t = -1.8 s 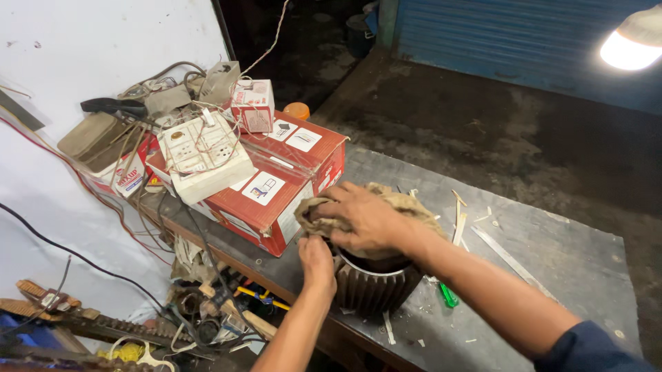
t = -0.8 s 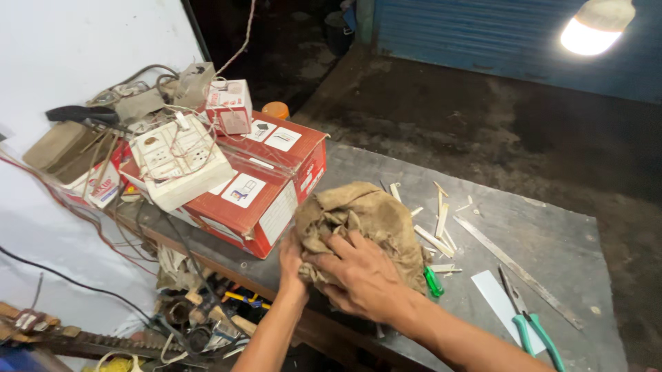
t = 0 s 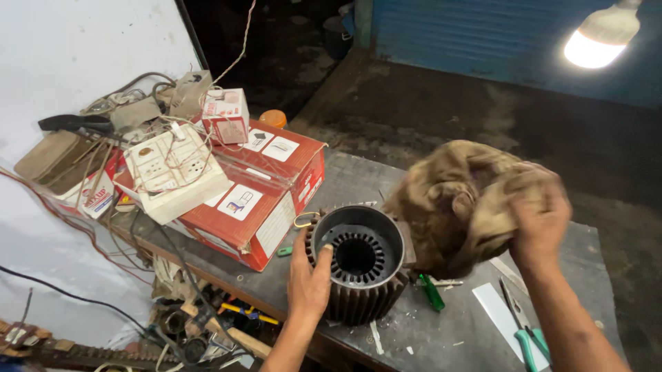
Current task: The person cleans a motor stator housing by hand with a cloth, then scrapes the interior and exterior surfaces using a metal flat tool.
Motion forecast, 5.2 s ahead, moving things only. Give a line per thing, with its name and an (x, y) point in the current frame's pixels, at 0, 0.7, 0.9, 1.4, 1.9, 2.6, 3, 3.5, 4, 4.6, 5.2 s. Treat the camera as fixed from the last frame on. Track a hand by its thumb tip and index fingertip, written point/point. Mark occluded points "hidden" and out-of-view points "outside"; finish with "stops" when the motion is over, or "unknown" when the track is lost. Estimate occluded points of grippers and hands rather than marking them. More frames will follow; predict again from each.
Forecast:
dirty tan cloth rag: (465, 207) (407, 217) (412, 240) (414, 215) (367, 219) (446, 241) (389, 238) (471, 262) (469, 270) (476, 255) (476, 255)
left hand: (327, 247)/(307, 225) (317, 248)/(307, 215) (317, 249)/(307, 215) (308, 235)/(308, 216) (315, 238)/(303, 222) (315, 239)/(305, 220) (315, 237)/(306, 220) (313, 236)/(306, 217) (321, 249)/(307, 219) (338, 299)/(300, 222) (335, 287)/(308, 219)
right hand: (511, 197)/(515, 185) (398, 205)/(385, 200) (415, 235)/(410, 223) (417, 197)/(420, 182) (347, 230)/(328, 195) (446, 218)/(447, 195) (388, 236)/(389, 202) (514, 253)/(516, 223) (467, 253)/(490, 272) (387, 304)/(408, 217) (400, 293)/(403, 221)

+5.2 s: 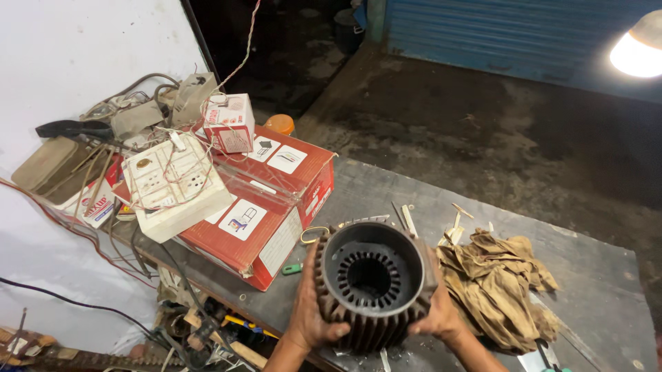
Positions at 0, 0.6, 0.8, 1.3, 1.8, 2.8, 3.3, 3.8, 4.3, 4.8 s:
finned metal motor stator housing: (372, 284) (384, 278) (381, 279) (365, 296) (392, 293) (385, 274) (384, 273) (367, 288) (381, 298) (420, 312)
left hand: (346, 329)/(317, 242) (416, 300)/(318, 272) (407, 303)/(315, 276) (323, 278)/(315, 239) (399, 278)/(325, 255) (343, 237)/(324, 245) (374, 307)/(326, 262) (318, 287)/(320, 253) (334, 295)/(342, 250) (417, 353)/(361, 301)
right hand: (417, 330)/(421, 243) (448, 246)/(409, 228) (434, 243)/(399, 225) (389, 298)/(430, 252) (453, 238)/(418, 242) (415, 233)/(412, 233) (414, 236)/(401, 209) (396, 250)/(411, 227) (426, 286)/(441, 247) (461, 272)/(437, 247)

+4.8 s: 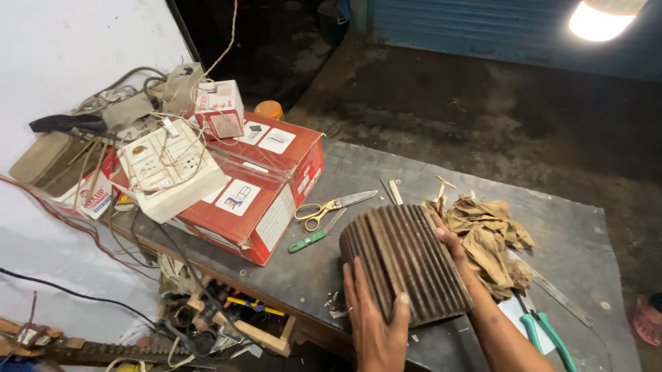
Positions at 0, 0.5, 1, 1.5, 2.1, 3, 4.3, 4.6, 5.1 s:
finned metal motor stator housing: (403, 267) (359, 281) (379, 238) (393, 228) (367, 227) (374, 237) (369, 234) (366, 248) (365, 250)
dirty tan cloth rag: (486, 242) (486, 242) (486, 242) (486, 242) (486, 242) (486, 242) (467, 145) (386, 215) (397, 201)
left hand: (401, 298)/(350, 260) (299, 285)/(310, 256) (338, 186)/(345, 179) (365, 179)/(366, 182) (318, 185)/(336, 187) (319, 199)/(327, 203) (316, 197)/(323, 194) (316, 197)/(319, 196) (318, 198)/(331, 193)
right hand: (438, 230)/(417, 212) (393, 247)/(403, 225) (415, 180)/(397, 184) (405, 175)/(391, 177) (359, 169)/(358, 180) (352, 174)/(362, 189) (511, 96)/(494, 87) (378, 228)/(369, 187) (366, 194)/(373, 180)

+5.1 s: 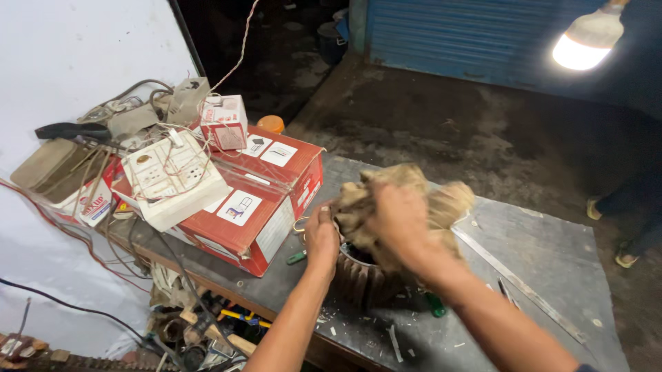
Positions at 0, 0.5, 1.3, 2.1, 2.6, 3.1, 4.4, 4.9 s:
finned metal motor stator housing: (368, 262) (372, 264) (370, 261) (373, 265) (369, 251) (376, 247) (366, 262) (366, 257)
dirty tan cloth rag: (401, 215) (385, 229) (380, 217) (380, 233) (413, 218) (455, 203) (401, 233) (406, 248)
right hand: (372, 207)/(378, 194) (377, 256)/(370, 243) (369, 221)/(357, 206) (378, 241)/(372, 231) (422, 186)/(441, 192) (449, 195)/(456, 179) (377, 200)/(397, 190) (359, 248)/(370, 244)

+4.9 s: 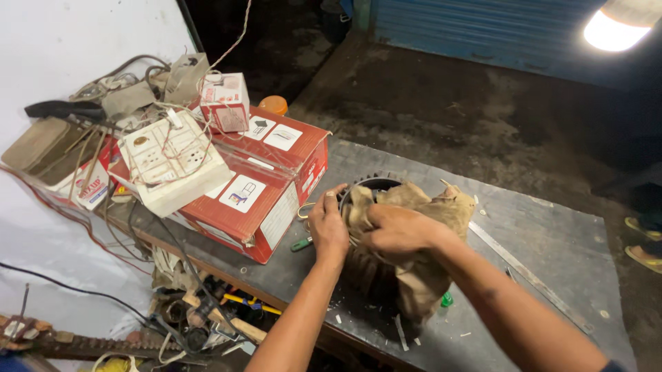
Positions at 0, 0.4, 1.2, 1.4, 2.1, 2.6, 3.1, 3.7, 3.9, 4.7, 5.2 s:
dirty tan cloth rag: (416, 238) (482, 204) (431, 236) (442, 210) (428, 237) (431, 216) (434, 252) (413, 219) (411, 223) (409, 236) (459, 158)
left hand: (329, 192)/(343, 187) (333, 193)/(344, 188) (332, 193)/(345, 188) (333, 193)/(344, 188) (344, 190)/(345, 186) (342, 190)/(342, 187) (344, 191)/(346, 189) (338, 199)/(339, 190) (338, 201)/(344, 185) (328, 190)/(339, 199) (329, 196)/(342, 192)
right hand: (368, 237)/(379, 233) (415, 206)/(434, 190) (404, 249)/(400, 242) (424, 180)/(425, 164) (415, 235)/(423, 226) (408, 176)/(403, 185) (417, 249)/(408, 231) (403, 217)/(371, 195) (413, 221)/(415, 214) (357, 222)/(360, 213) (472, 117)/(454, 117)

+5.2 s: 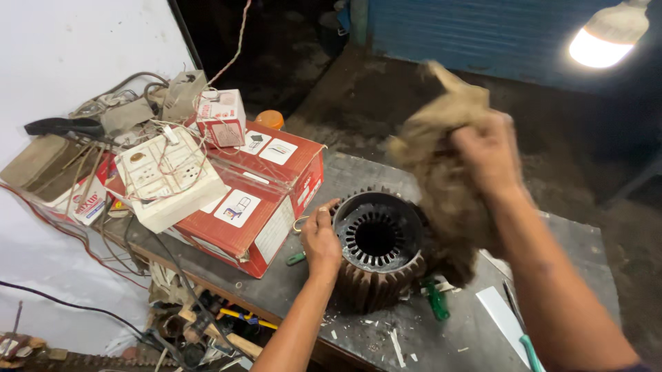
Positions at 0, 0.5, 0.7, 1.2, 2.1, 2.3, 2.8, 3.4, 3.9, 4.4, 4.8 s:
finned metal motor stator housing: (376, 249) (378, 251) (377, 248) (378, 250) (374, 249) (373, 250) (373, 274) (367, 245) (373, 245) stops
dirty tan cloth rag: (447, 170) (409, 212) (427, 221) (398, 213) (418, 230) (431, 254) (388, 208) (437, 264) (415, 240) (426, 260) (421, 224)
right hand: (457, 130)/(440, 131) (373, 190)/(378, 178) (397, 180)/(411, 177) (364, 203)/(362, 188) (398, 199)/(425, 211) (414, 220)/(437, 237) (352, 241)/(364, 230) (490, 247)/(473, 229) (435, 217)/(431, 203) (443, 236)/(436, 222) (415, 187)/(406, 177)

